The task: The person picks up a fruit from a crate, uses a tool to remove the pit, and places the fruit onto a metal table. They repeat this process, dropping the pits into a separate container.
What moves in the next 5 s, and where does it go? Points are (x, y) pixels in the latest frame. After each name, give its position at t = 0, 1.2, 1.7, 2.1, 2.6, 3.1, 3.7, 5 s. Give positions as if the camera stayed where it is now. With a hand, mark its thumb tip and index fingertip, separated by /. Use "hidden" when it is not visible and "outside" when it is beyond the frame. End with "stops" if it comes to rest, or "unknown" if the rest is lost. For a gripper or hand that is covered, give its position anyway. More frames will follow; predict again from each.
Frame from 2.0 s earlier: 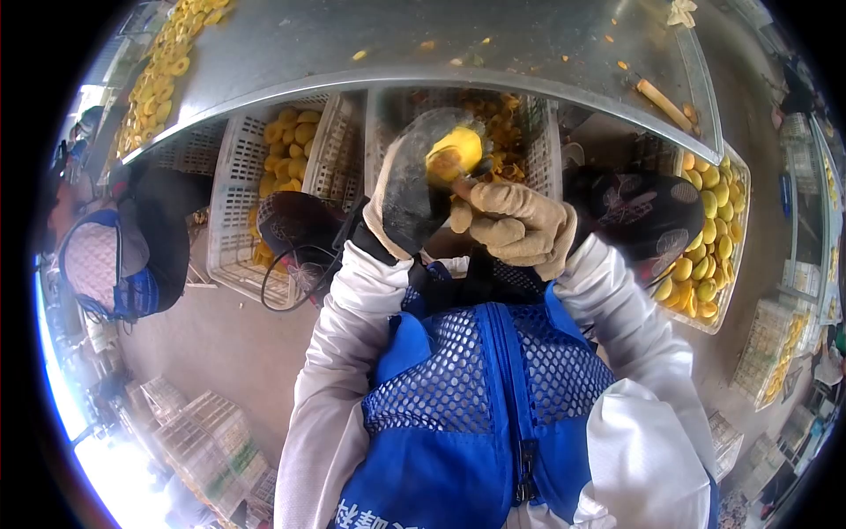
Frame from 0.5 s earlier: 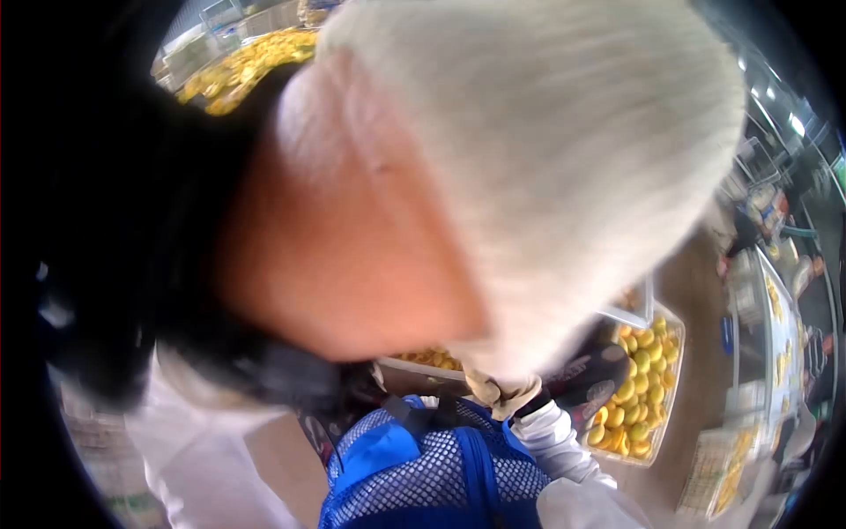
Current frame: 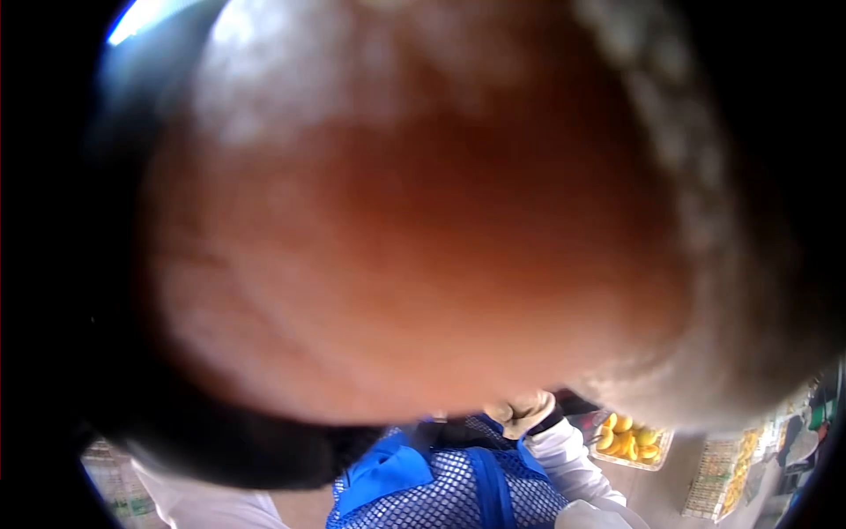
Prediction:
pitting knife: hidden hidden (574, 247) (593, 254) (592, 256) (629, 186) (604, 145) hidden
yellow-green peach half: hidden hidden (300, 163) (300, 161) (326, 201) stops
left hand: (583, 223)/(670, 193) (403, 210)/(401, 201) (418, 205)/(404, 204) (314, 158)/(294, 148) (343, 166)/(336, 170) (340, 150)/(335, 158) (378, 86)/(365, 84) (511, 120)/(511, 115)
right hand: (492, 354)/(475, 369) (569, 246)/(567, 245) (563, 242)/(560, 246) (590, 257)/(595, 261) (585, 261)/(591, 260) (613, 185)/(613, 190) (596, 141)/(603, 145) (518, 113)/(524, 116)

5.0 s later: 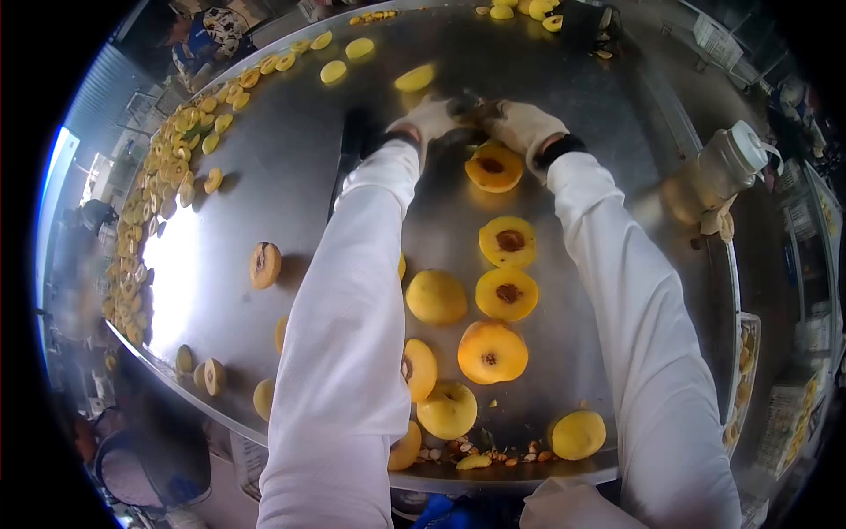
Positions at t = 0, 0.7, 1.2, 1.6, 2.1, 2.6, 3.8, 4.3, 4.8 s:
pitting knife: hidden (501, 271) (625, 528) outside outside hidden outside outside outside
large orange peach half: (492, 352) (552, 390) (541, 438) stops
peach half with pit: (493, 167) (494, 358) (500, 354) (500, 354) (500, 354) (500, 354) (500, 354) (500, 354) hidden
peach half with pit: (508, 241) (538, 383) stops
peach half with pit: (506, 294) (588, 374) (588, 402) stops
dull yellow peach half: (436, 296) (438, 369) (447, 354) stops
peach half with pit: (416, 369) (391, 375) (396, 366) stops
yellow peach half: (266, 398) (266, 398) (266, 398) (372, 404) (396, 446) stops
yellow-green peach half: (276, 394) (276, 394) (276, 394) (327, 390) (347, 426) stops
peach half with pit: hidden (301, 323) (301, 323) (301, 323) (325, 432) outside outside outside outside
small peach half: (213, 377) (213, 377) (239, 365) (294, 362) (301, 389) (309, 416) stops
left hand: (469, 123)/(468, 108) (393, 336)/(372, 282) (231, 339)/(215, 333) (308, 361)/(284, 330) (326, 435)/(309, 399) outside outside outside outside
right hand: (477, 114)/(488, 106) (495, 303)/(496, 273) outside/(584, 485) outside outside outside outside outside outside

